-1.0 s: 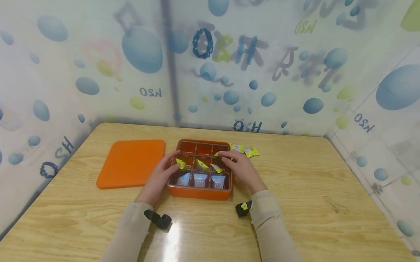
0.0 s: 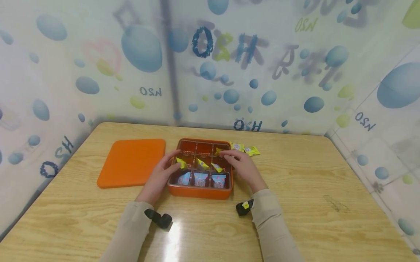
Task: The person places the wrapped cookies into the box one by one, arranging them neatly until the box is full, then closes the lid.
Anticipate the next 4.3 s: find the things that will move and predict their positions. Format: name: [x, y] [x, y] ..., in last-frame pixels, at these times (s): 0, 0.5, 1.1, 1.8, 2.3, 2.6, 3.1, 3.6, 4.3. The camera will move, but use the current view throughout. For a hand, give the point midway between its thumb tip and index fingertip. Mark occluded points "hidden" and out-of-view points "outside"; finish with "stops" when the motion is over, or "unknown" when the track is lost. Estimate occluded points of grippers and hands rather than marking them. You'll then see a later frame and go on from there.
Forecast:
right hand: [219, 155] [222, 153] [227, 148] [242, 146] [249, 148] stops

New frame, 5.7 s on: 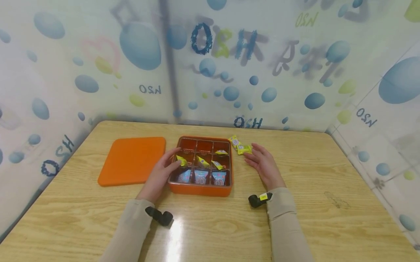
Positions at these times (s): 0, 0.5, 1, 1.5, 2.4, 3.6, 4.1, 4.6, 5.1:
yellow wrapped cookie: [245, 149] [243, 149] [239, 154] [237, 157] [240, 158] stops
right hand: [249, 147] [242, 147] [238, 150] [236, 153] [233, 157] [234, 157] [234, 157] [235, 154] [236, 154]

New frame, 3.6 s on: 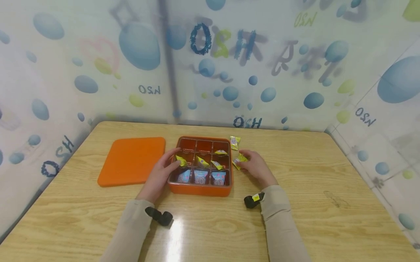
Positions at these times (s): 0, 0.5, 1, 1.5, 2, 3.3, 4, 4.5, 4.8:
right hand: [234, 157] [233, 157] [235, 154] [236, 153] [236, 153] [236, 153] [239, 153] [243, 151] [243, 151]

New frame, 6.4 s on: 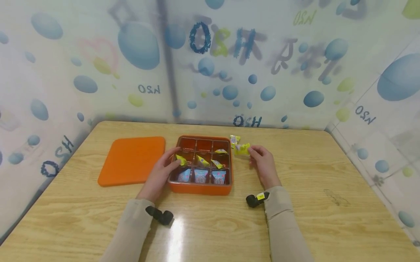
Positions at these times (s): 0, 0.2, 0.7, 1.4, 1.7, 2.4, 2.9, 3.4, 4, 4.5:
yellow wrapped cookie: [243, 149] [243, 146] [239, 144] [234, 137] [227, 138] [213, 141] [211, 143] [209, 144] stops
right hand: [246, 147] [247, 147] [243, 144] [238, 139] [231, 140] [218, 141] [214, 141] [212, 144] [210, 147] [210, 147]

